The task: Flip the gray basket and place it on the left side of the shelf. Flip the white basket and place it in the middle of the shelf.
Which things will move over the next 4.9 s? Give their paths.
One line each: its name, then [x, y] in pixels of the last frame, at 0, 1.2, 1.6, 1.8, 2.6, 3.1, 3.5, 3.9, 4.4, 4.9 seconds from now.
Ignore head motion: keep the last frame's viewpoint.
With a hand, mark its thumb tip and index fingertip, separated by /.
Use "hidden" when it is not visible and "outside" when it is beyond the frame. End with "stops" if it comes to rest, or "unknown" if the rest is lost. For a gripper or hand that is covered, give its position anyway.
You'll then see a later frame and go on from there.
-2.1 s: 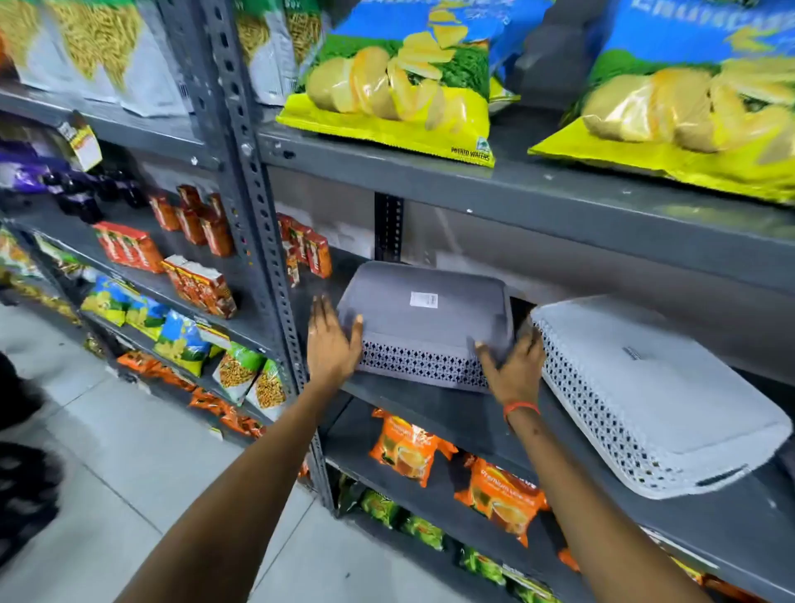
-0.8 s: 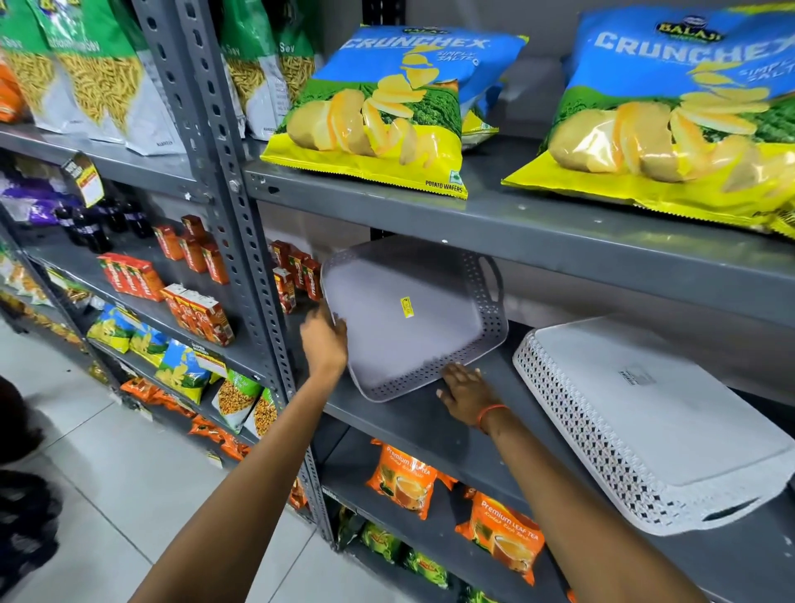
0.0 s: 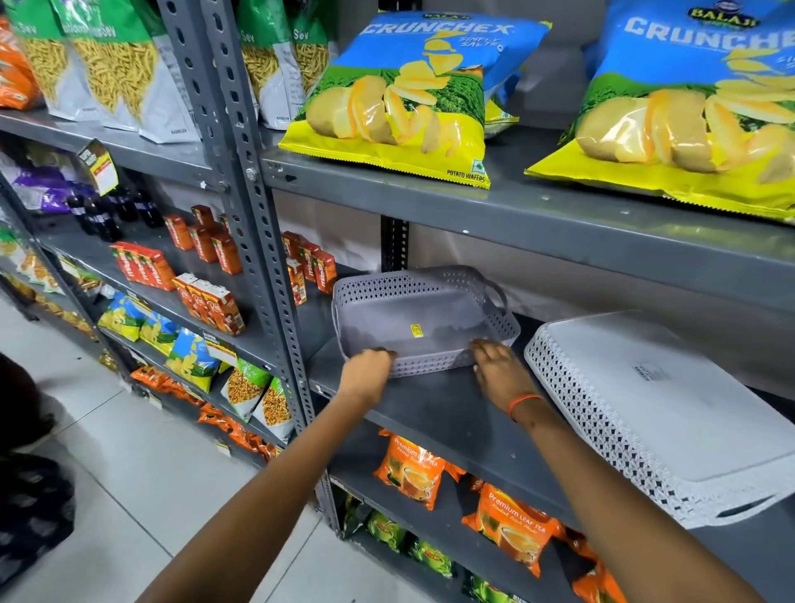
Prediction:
gray perforated plastic basket: [422, 321] [414, 337] [414, 336] [414, 338] [396, 334] stops
white perforated plastic basket: [665, 410] [665, 410] [665, 410] [665, 410] [666, 411] [653, 407] [695, 390] [643, 383] [652, 391] [642, 395]
left hand: [367, 365]/[385, 355] [323, 359]/[342, 341] [324, 357]/[342, 342] [326, 363]/[347, 338] [701, 497]/[738, 469] [742, 548]/[739, 509] outside [629, 419]/[611, 418] [691, 475]/[665, 430] [585, 440]/[563, 431]
right hand: [481, 369]/[473, 344] [454, 405]/[446, 394] [456, 407]/[448, 396] [458, 405]/[453, 390] outside outside [780, 474]/[776, 436] [727, 473]/[703, 448] [715, 489]/[695, 450] [768, 494]/[747, 461]

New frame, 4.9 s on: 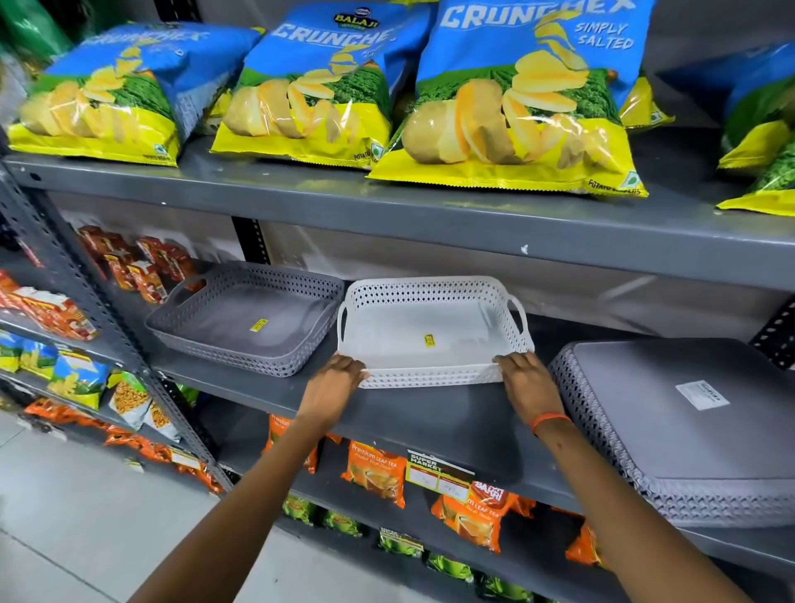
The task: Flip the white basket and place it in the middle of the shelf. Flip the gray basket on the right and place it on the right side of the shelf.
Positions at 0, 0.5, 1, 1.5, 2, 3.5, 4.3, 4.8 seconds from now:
white perforated plastic basket: [434, 332] [425, 344] [416, 347] [413, 349] stops
gray perforated plastic basket: [689, 425] [689, 425] [689, 425] [689, 425] [689, 425] [626, 349] [672, 392] [644, 402]
left hand: [366, 372]/[358, 370] [335, 365]/[333, 359] [324, 368]/[323, 363] [327, 374]/[321, 366] [436, 376]/[427, 357] [574, 331]/[578, 345] [600, 418]/[585, 414] [549, 427]/[526, 419]
right hand: [514, 390]/[500, 367] [475, 404]/[471, 396] [461, 411]/[458, 401] [459, 416]/[456, 406] [531, 403]/[535, 380] [674, 446]/[672, 421] [637, 450]/[632, 442] [592, 453]/[585, 441]

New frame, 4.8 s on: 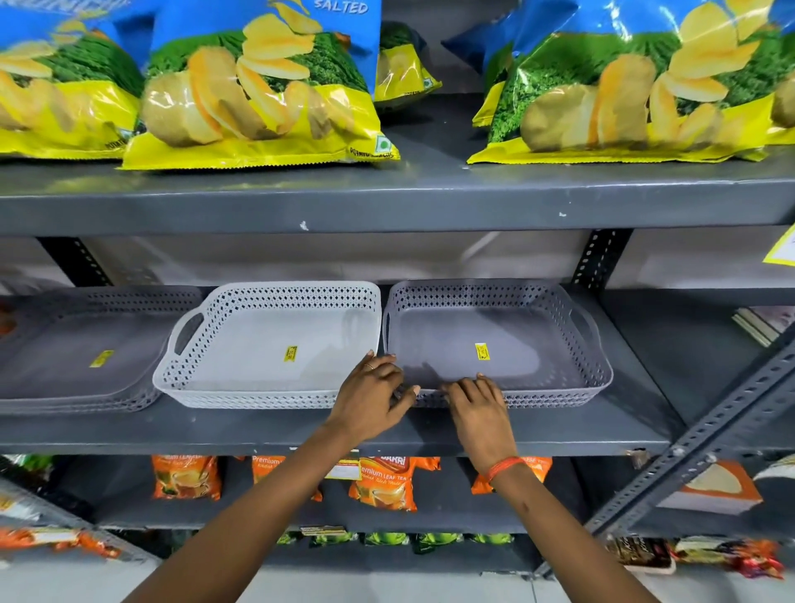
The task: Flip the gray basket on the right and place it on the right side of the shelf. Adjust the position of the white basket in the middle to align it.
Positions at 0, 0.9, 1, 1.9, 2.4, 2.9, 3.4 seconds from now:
white perforated plastic basket: [276, 344] [276, 344] [276, 344] [283, 329] [277, 356] [274, 361] [272, 361]
left hand: [413, 388]/[399, 385] [335, 355]/[330, 337] [277, 337]/[267, 319] [185, 321]/[183, 330] [167, 347]/[166, 352] stops
right hand: [456, 400]/[449, 391] [408, 364]/[413, 356] [377, 349]/[394, 335] [377, 322]/[387, 322] [377, 346]/[392, 349] [373, 350]/[390, 355] [372, 349]/[388, 356]

